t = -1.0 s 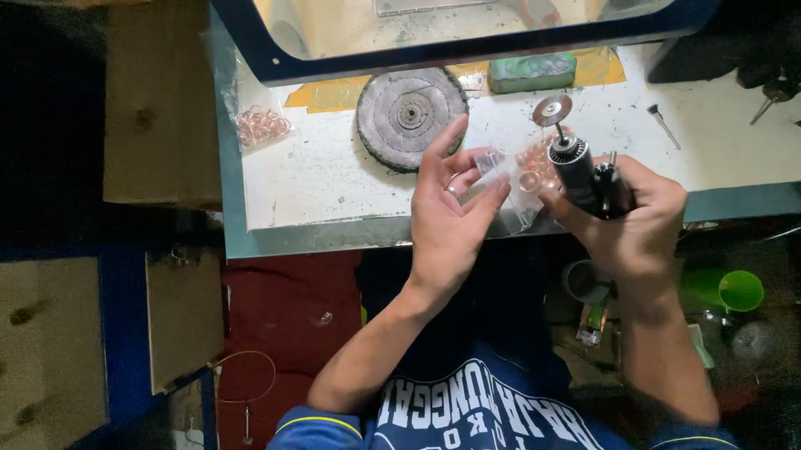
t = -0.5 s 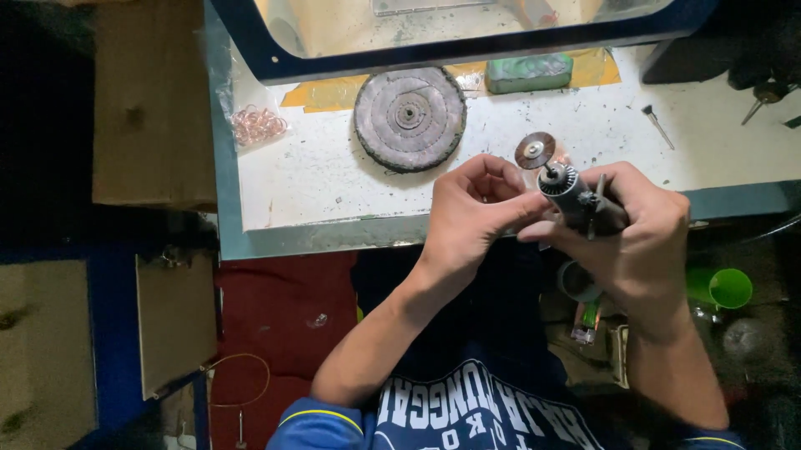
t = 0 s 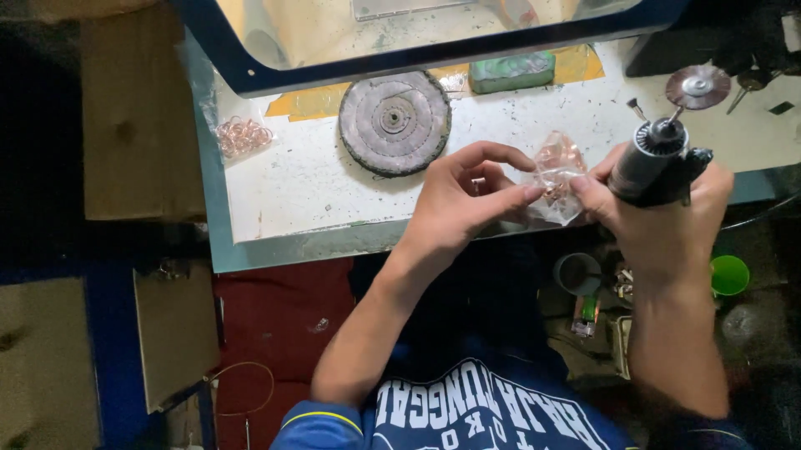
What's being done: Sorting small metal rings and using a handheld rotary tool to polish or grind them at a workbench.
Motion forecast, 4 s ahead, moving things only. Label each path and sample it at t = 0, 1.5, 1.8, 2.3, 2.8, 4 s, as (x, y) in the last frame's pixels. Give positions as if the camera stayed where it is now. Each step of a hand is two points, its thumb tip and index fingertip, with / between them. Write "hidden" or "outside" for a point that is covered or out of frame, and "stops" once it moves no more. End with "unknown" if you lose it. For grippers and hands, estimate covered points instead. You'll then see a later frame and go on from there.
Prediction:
handheld rotary tool: (650, 162) (706, 124) (698, 113) (700, 122) (703, 125) (752, 227)
clear plastic bag: (554, 183) (581, 134) (584, 126) (598, 120) (608, 114) (669, 111)
bunch of copper rings: (558, 172) (563, 143) (550, 139) (545, 135) (461, 125) (461, 125)
left hand: (542, 194)/(536, 173) (538, 182)/(546, 90) (541, 185)/(552, 92) (560, 185)/(560, 76) (570, 169)/(578, 78) (593, 168)/(625, 67)
right hand: (575, 176)/(595, 178) (624, 122)/(642, 148) (621, 114)/(631, 132) (640, 106)/(654, 119) (647, 105)/(662, 115) (777, 188)/(755, 188)

